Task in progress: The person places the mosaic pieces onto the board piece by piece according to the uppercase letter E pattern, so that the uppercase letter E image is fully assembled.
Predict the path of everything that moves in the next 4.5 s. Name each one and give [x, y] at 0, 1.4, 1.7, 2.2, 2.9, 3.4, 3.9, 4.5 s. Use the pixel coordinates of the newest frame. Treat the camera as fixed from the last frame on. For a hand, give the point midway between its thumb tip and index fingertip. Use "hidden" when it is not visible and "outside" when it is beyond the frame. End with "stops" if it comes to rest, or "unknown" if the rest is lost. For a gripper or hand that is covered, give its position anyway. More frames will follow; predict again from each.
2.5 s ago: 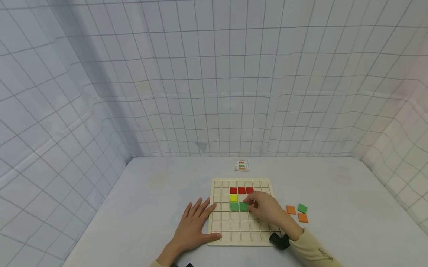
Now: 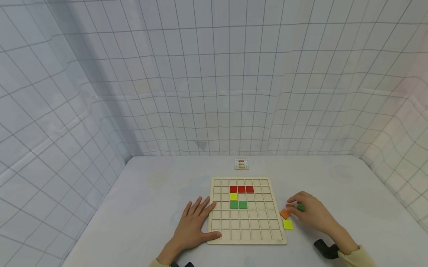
green square tile: [302, 208] [301, 203] [300, 203] [294, 200] [259, 205] [252, 205] stops
right hand: [280, 206] [292, 205] [292, 205] [285, 203] [254, 207] [247, 204] stops

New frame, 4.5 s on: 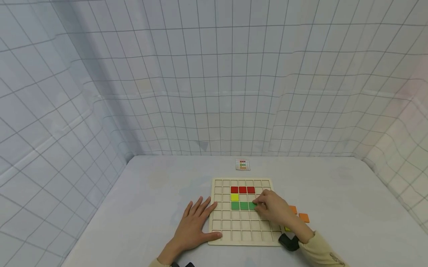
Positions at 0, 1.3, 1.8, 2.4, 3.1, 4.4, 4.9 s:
yellow square tile: [288, 229] [288, 229] [289, 225] [290, 227] [271, 212] [235, 215] [235, 215]
right hand: [247, 205] [281, 225] [282, 227] [283, 227] [263, 214] [231, 214] [232, 215]

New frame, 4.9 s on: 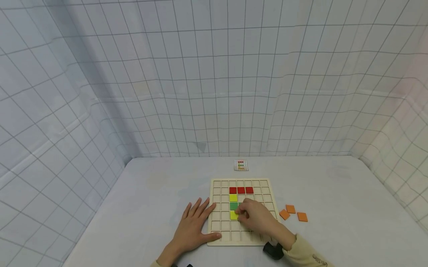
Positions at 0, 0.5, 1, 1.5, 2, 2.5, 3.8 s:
right hand: [231, 216] [232, 224] [249, 221] [274, 213] [277, 216] [278, 218] [271, 213]

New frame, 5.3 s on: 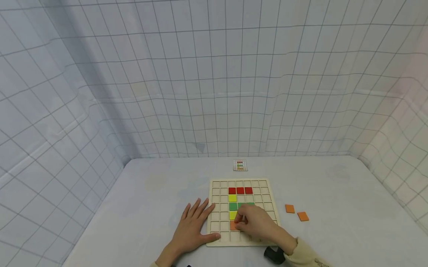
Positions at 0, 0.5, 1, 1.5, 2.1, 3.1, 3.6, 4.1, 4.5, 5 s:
orange square tile: [290, 208] [290, 208] [290, 208] [290, 209] [290, 209] [290, 209] [278, 209] [254, 219] [245, 224] [243, 225]
right hand: [228, 225] [231, 228] [246, 228] [271, 213] [282, 209] [281, 210] [268, 210] [246, 219] [237, 222] [237, 223]

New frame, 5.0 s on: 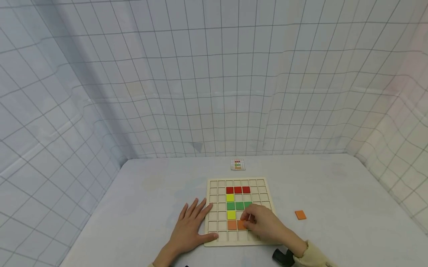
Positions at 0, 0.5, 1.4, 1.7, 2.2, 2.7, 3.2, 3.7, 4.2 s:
orange square tile: [300, 215] [300, 215] [300, 215] [300, 215] [299, 217] [293, 218] [284, 214] [260, 223] hidden
right hand: [235, 222] [237, 224] [274, 214] [286, 214] [288, 218] [283, 218] [274, 216] [254, 223] unknown

